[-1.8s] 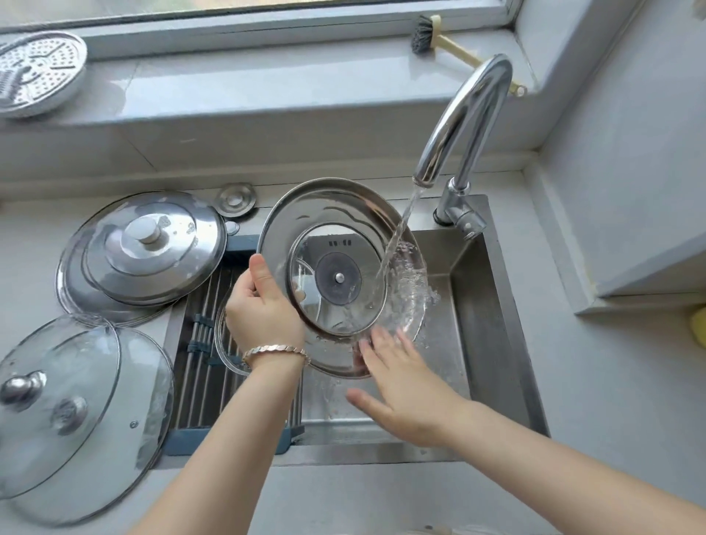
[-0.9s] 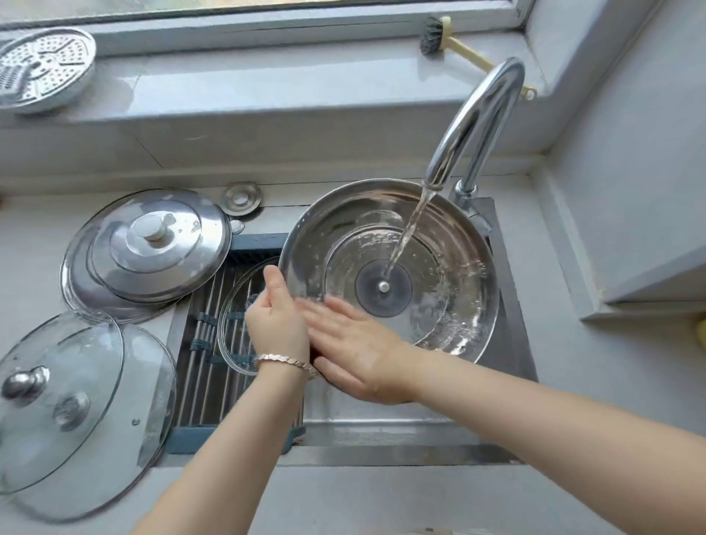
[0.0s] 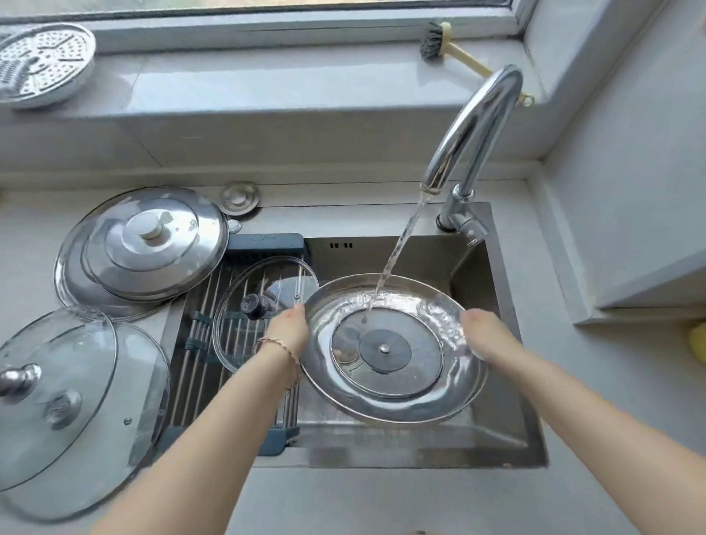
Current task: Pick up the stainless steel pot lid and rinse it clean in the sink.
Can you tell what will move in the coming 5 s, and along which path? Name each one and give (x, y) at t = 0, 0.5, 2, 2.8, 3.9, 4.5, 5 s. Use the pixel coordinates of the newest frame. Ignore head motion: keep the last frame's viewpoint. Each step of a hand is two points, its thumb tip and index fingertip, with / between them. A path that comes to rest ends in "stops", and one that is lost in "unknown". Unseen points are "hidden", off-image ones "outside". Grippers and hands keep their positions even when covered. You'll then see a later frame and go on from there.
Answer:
stainless steel pot lid with dark purple knob: (389, 349) (396, 317) (357, 297) (383, 301) (368, 348) (354, 354) (259, 347)
left hand: (298, 308)/(313, 328) (301, 290)/(319, 300) (287, 312)/(313, 321) (384, 253)/(358, 285) (268, 376)/(269, 367) (189, 393)/(198, 389) (140, 391)/(152, 384)
right hand: (466, 312)/(461, 335) (477, 268)/(462, 287) (393, 213)/(387, 230) (454, 250)/(447, 234) (377, 329)/(391, 324) (305, 330)/(324, 317) (204, 348)/(221, 325)

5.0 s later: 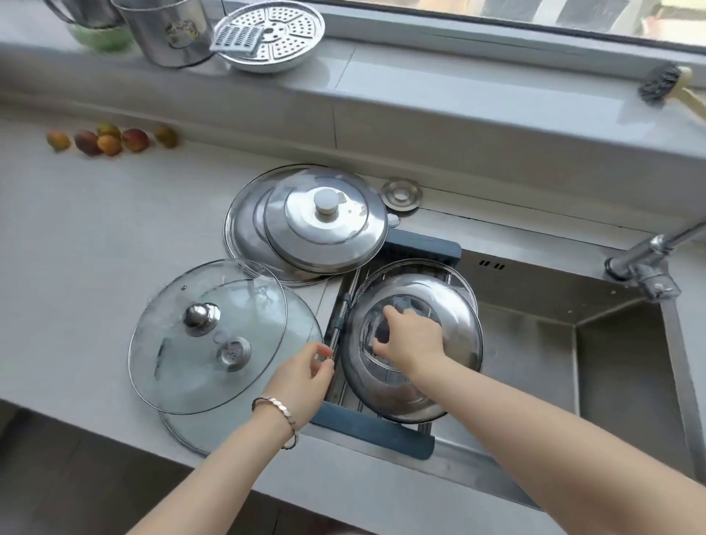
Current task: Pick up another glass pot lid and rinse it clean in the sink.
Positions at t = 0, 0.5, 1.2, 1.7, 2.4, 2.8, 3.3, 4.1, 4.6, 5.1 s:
glass pot lid with round steel knob: (207, 334) (207, 334) (240, 322) (492, 352) (607, 365) (614, 338) (619, 337) (615, 334) (607, 299) (605, 297)
chrome faucet handle: (660, 287) (660, 287) (660, 287) (660, 287) (660, 287) (662, 281) (662, 284) (699, 287) stops
left hand: (327, 359)/(335, 355) (279, 324)/(279, 310) (252, 303)/(244, 293) (476, 282)/(435, 240) (525, 290)/(553, 324) (540, 265)/(567, 302) (546, 265)/(572, 302) (538, 263)/(564, 299) (523, 260)/(556, 286) (526, 271)/(562, 292)
right hand: (373, 332)/(387, 315) (390, 338)/(396, 324) (351, 300)/(355, 306) (593, 317)/(563, 338) (695, 312)/(675, 343) (642, 282)/(635, 298) (651, 292)/(639, 305) (607, 313)/(585, 284) (614, 350)/(595, 303) (639, 318)/(663, 285)

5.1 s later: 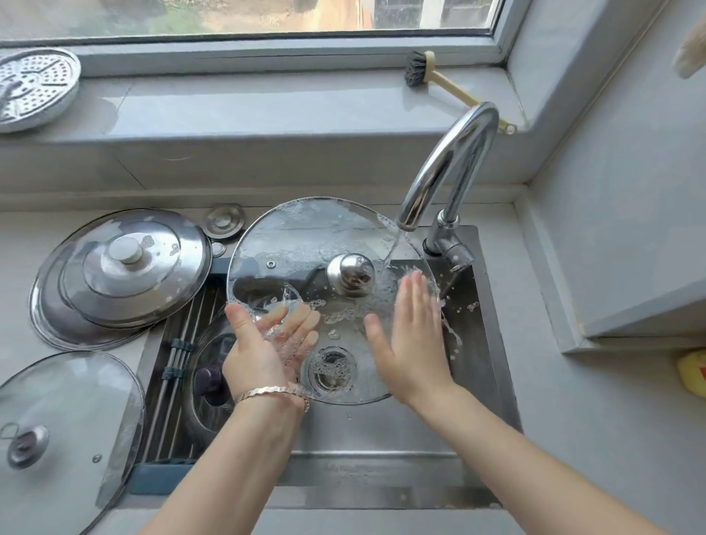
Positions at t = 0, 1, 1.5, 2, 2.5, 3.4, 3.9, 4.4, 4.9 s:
glass pot lid with round steel knob: (334, 299) (376, 364) (396, 343) (356, 306) (332, 293) (361, 335) (365, 319) (386, 341) (403, 362)
left hand: (235, 297)/(289, 305) (290, 303)/(319, 347) (307, 285)/(339, 333) (253, 272)/(303, 304) (231, 291)/(288, 305) (356, 286)/(361, 312) (284, 325)/(305, 316) (288, 322)/(313, 320) (301, 324)/(331, 330)
right hand: (363, 312)/(405, 268) (394, 268)/(380, 241) (338, 274)/(358, 231) (294, 368)/(279, 319) (368, 352)/(396, 296) (384, 363)/(369, 345) (395, 343)/(422, 293) (346, 311)/(371, 255) (313, 356)/(310, 291)

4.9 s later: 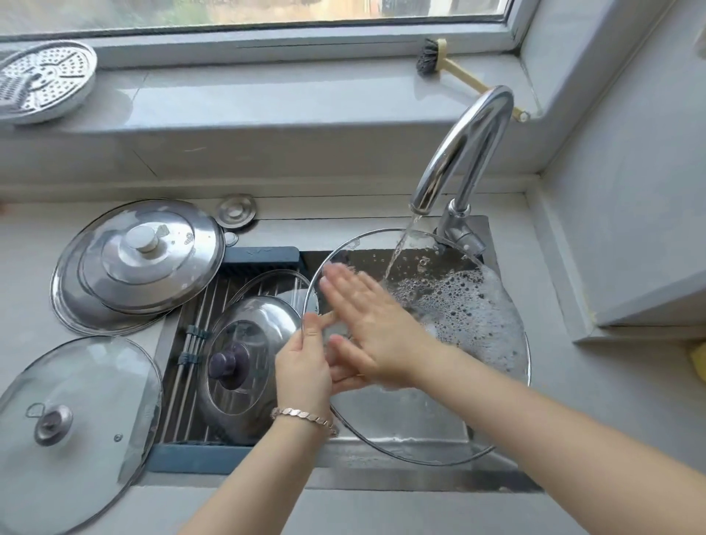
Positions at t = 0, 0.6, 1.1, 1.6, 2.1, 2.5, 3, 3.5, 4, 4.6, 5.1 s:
glass pot lid with round steel knob: (416, 344) (390, 337) (323, 293) (404, 360) (393, 316) (373, 292) (388, 302) (369, 311) (377, 314) (414, 331) (368, 331)
left hand: (315, 307)/(345, 314) (291, 305)/(321, 309) (267, 236)/(289, 255) (315, 362)/(340, 373) (291, 301)/(316, 331) (272, 281)/(297, 301) (285, 292)/(312, 315) (288, 275)/(307, 300) (287, 280)/(307, 303) (317, 336)/(338, 342) (296, 309)/(302, 313)
right hand: (327, 338)/(324, 275) (346, 316)/(361, 255) (407, 333)/(406, 337) (471, 301)/(459, 310) (481, 269)/(474, 263) (351, 357)/(356, 299) (313, 337)/(302, 281) (454, 250)/(453, 279) (466, 258)/(455, 273) (484, 260)/(469, 271) (445, 298)/(430, 302)

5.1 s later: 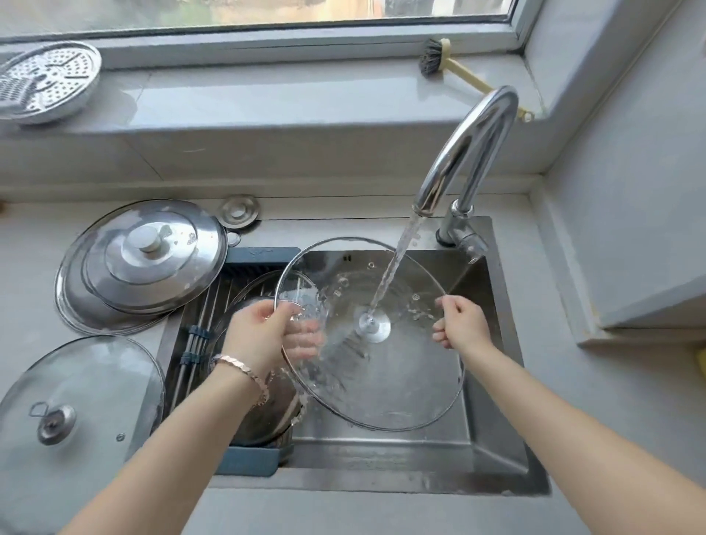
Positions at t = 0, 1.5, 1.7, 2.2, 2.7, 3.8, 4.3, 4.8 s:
glass pot lid with round steel knob: (371, 332) (350, 333) (329, 308) (410, 294) (383, 322) (357, 329) (360, 349) (381, 340)
left hand: (298, 310)/(304, 313) (282, 274)/(311, 291) (254, 265)/(285, 278) (311, 302)/(339, 313) (319, 268)/(322, 297) (353, 280)/(337, 304) (356, 294)/(339, 326) (283, 312)/(335, 339)
right hand: (448, 299)/(433, 304) (405, 340)/(402, 344) (401, 302)/(388, 314) (463, 219)/(485, 247) (457, 309)/(448, 329) (449, 271)/(447, 267) (377, 357)/(378, 329) (408, 353)/(418, 335)

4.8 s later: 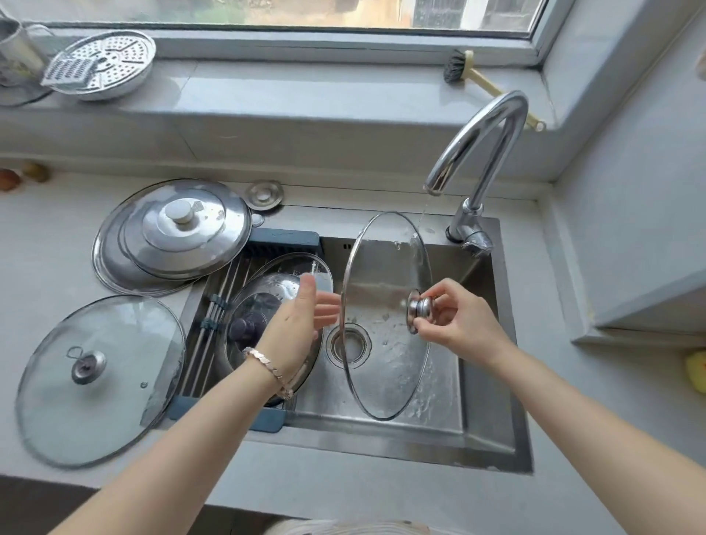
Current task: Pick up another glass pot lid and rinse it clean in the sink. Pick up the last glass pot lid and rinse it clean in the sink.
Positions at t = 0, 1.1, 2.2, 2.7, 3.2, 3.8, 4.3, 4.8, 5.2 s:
glass pot lid with round steel knob: (388, 314) (279, 297) (262, 302) stops
large glass pot lid with wire loop: (100, 378) (100, 378) (95, 380) (79, 378) (254, 344) (389, 332) (394, 315) (385, 294) (395, 295)
left hand: (308, 272)/(350, 302) (166, 313)/(176, 311) (87, 371)/(84, 369) (82, 336)/(80, 366) (194, 279)/(214, 290) (288, 246)/(311, 282) (317, 239)/(346, 273) (314, 228)/(343, 260) (325, 229)/(352, 260)
right hand: (413, 325)/(423, 309) (247, 286)/(252, 273) (192, 310)/(200, 308) (174, 320)/(195, 323) (353, 276)/(333, 296) (485, 283)/(472, 301) (472, 253)/(459, 279) (465, 247)/(460, 260) (473, 255)/(464, 273)

